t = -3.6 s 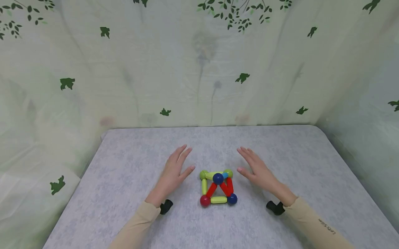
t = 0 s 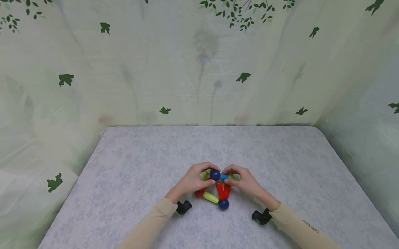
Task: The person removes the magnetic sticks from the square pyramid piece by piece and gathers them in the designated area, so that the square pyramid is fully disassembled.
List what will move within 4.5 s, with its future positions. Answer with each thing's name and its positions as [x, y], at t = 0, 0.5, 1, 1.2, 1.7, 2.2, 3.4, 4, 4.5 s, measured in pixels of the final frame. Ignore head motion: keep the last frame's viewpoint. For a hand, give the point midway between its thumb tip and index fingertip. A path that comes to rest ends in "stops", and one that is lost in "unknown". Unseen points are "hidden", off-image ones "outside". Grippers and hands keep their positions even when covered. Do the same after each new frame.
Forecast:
red magnetic stick: [221, 190] [215, 191] [213, 190] [213, 191] [212, 191] [208, 192] hidden hidden [205, 179]
light blue magnetic stick: [225, 177] [223, 180] [222, 181] [222, 180] [222, 182] [221, 186] [212, 195] [210, 196] [212, 192]
red magnetic stick: [204, 189] [206, 178] [206, 178] [206, 178] [205, 178] [202, 177] [206, 174] [206, 175] [222, 176]

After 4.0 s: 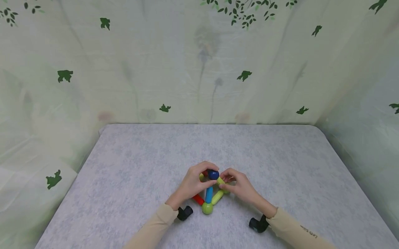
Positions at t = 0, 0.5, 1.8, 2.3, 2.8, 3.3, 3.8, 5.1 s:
dark blue magnetic ball: [214, 175] [209, 171] [197, 153] [201, 147] [207, 142] [210, 140] stops
lime green magnetic stick: [221, 183] [219, 181] [229, 183] [228, 184] stops
red magnetic stick: [206, 174] [224, 174] stops
left hand: [212, 176] [206, 172] [194, 153] [199, 147] [204, 142] [206, 140] [207, 140] [196, 157]
right hand: [214, 181] [213, 182] [223, 184] [222, 186] [224, 177] [221, 170] stops

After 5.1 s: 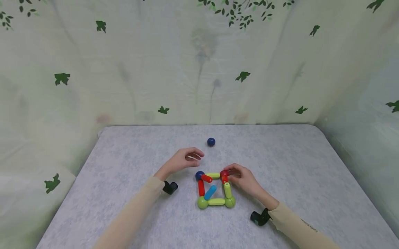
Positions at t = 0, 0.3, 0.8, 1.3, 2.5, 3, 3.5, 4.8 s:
red magnetic stick: [206, 178] [206, 178] [206, 178] [207, 178] [207, 174] [203, 171] [196, 171] [188, 156]
left hand: [196, 160] [198, 171] [201, 177] [203, 178] [203, 174] [199, 171] [191, 172] [184, 156]

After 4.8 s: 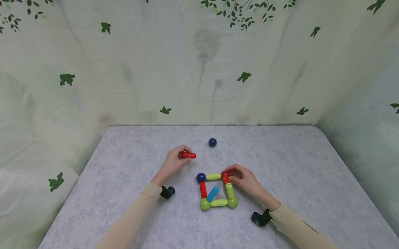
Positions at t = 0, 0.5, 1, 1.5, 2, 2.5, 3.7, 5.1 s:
red magnetic stick: [189, 156] [185, 147] stops
light blue magnetic stick: [213, 194] [213, 194] [213, 194] [213, 194] [213, 194] [213, 194] [212, 195] [202, 187]
left hand: [185, 156] [182, 148] [180, 145] [179, 146] [178, 145] [186, 156] [209, 196] [201, 190]

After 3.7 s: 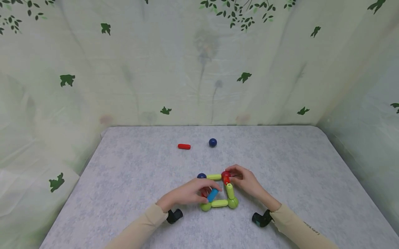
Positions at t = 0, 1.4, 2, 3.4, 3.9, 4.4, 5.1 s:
light blue magnetic stick: [213, 195] [202, 187] [188, 168] [183, 151] stops
left hand: [209, 197] [201, 190] [187, 169] [180, 151] [183, 153] [202, 177] [219, 190]

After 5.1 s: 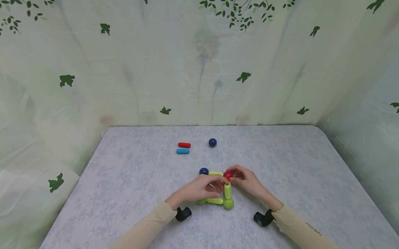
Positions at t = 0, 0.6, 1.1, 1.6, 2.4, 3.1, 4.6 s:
lime green magnetic stick: [228, 191] [222, 193] [222, 195] [219, 195] [201, 172] [183, 154] [182, 154]
left hand: [219, 190] [218, 195] [220, 199] [217, 199] [201, 174] [182, 154] [210, 176]

